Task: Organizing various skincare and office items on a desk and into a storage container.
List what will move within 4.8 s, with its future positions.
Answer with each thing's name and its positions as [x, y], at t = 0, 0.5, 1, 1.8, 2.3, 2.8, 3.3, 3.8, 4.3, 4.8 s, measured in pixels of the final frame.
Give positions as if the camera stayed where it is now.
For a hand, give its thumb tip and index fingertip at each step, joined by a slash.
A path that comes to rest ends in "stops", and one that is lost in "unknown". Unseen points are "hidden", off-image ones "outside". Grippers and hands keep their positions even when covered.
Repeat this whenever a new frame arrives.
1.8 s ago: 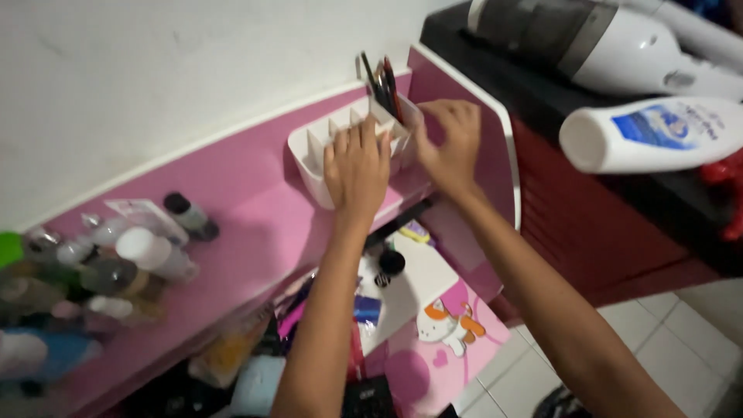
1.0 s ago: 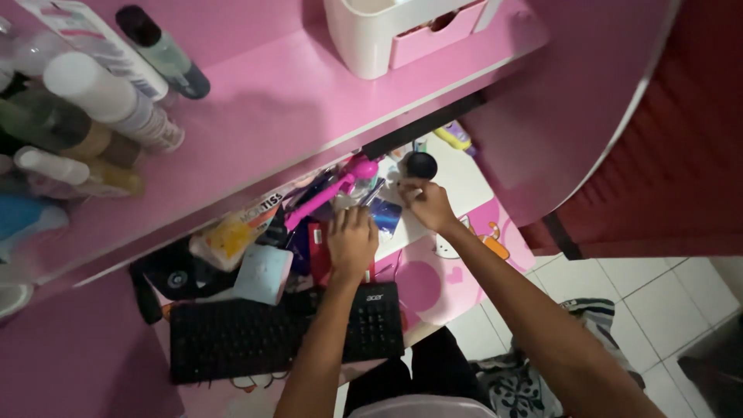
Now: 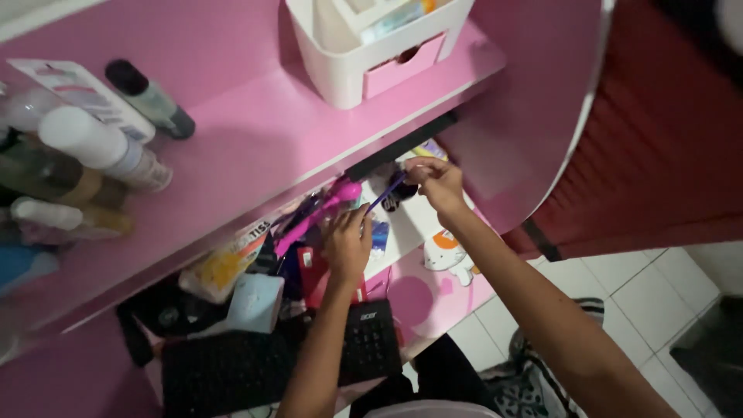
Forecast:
purple pencil: [388, 192] [445, 135] [564, 18] outside outside stops
small clear plastic ruler: hidden hidden hidden hidden hidden hidden [384, 222] [378, 225] [379, 216] [409, 199]
left hand: [367, 216]/[365, 205] [484, 154]/[479, 143] [513, 33]/[508, 14] [483, 22]/outside [488, 35]/outside [445, 187]/[443, 187] [373, 239]/[360, 226] [369, 242]/[362, 234] [383, 229]/[375, 218] [393, 215]/[386, 205]
right hand: [410, 166]/[408, 165] [475, 161]/[469, 141] [551, 31]/outside outside outside [459, 157]/[474, 134] [403, 236]/[401, 216] [387, 237]/[389, 219] [389, 223]/[385, 219] [419, 207]/[423, 205]

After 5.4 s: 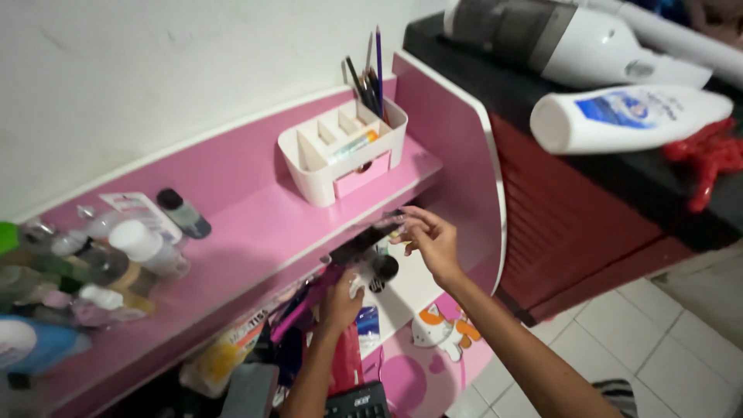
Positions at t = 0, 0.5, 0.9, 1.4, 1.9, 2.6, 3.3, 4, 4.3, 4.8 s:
small clear plastic ruler: [391, 222] [430, 88] [368, 71] [378, 60] [378, 60] [378, 60] [378, 60] [378, 60] hidden hidden
long clear ruler: hidden hidden hidden hidden hidden [355, 284] [425, 254] [520, 53] [466, 49] [406, 33]
left hand: [362, 287]/[357, 270] [385, 241]/[383, 224] [388, 188]/[389, 179] [382, 225]/[380, 219] [346, 301]/[336, 286] [353, 287]/[353, 286] [415, 249]/[411, 239] [392, 152]/[393, 139] [380, 118]/[377, 97] [378, 97]/[358, 82]
right hand: [412, 221]/[405, 210] [399, 118]/[401, 107] [380, 119]/[389, 114] [402, 174]/[409, 164] [377, 299]/[374, 287] [379, 298]/[374, 284] [413, 289]/[407, 282] [453, 105]/[456, 94] [423, 96]/[424, 91] [391, 94]/[396, 93]

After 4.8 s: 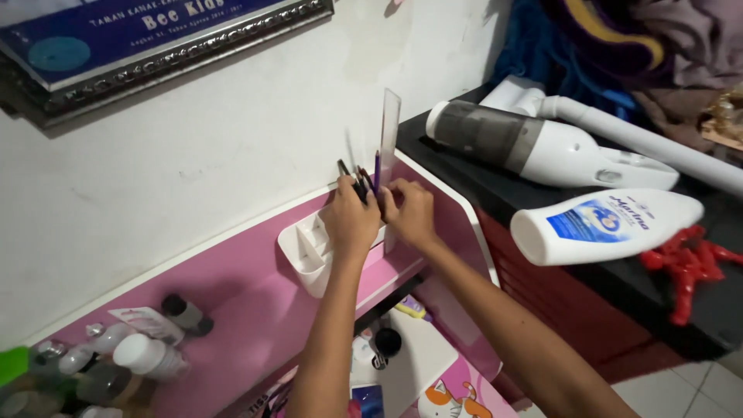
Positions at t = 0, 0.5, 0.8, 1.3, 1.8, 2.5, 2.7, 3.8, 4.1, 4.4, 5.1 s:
long clear ruler: [389, 145] [373, 128] [371, 127] [358, 150] stops
clear pen with blue tip: hidden hidden hidden hidden hidden hidden hidden [269, 392] [328, 358] [374, 324] [383, 188]
left hand: [371, 193]/[353, 181] [375, 197]/[354, 184] [378, 195]/[354, 186] [377, 203]/[370, 189] [378, 353]/[374, 352] [301, 404]/[283, 392] [294, 402]/[289, 399] [290, 393]/[279, 377] [332, 369]/[304, 342] [370, 325]/[354, 306] [361, 223]/[334, 206]
right hand: [384, 188]/[388, 186] [377, 181]/[378, 179] [378, 184]/[376, 179] [387, 199]/[395, 178] [398, 328]/[403, 303] [334, 402]/[328, 384] [306, 410]/[300, 384] [321, 404]/[316, 375] [351, 391]/[347, 372] [410, 333]/[407, 320] [394, 179]/[397, 175]

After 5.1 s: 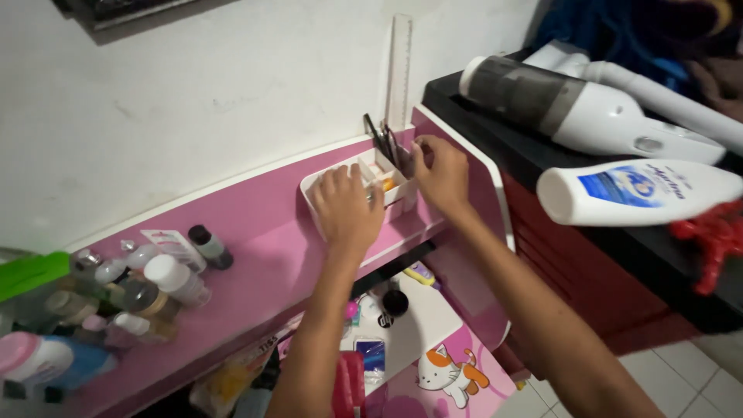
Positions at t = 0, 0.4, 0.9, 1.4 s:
right hand: [417, 144]/[421, 140] [398, 138]/[404, 144] [391, 132]/[398, 140] [400, 155]/[416, 124]

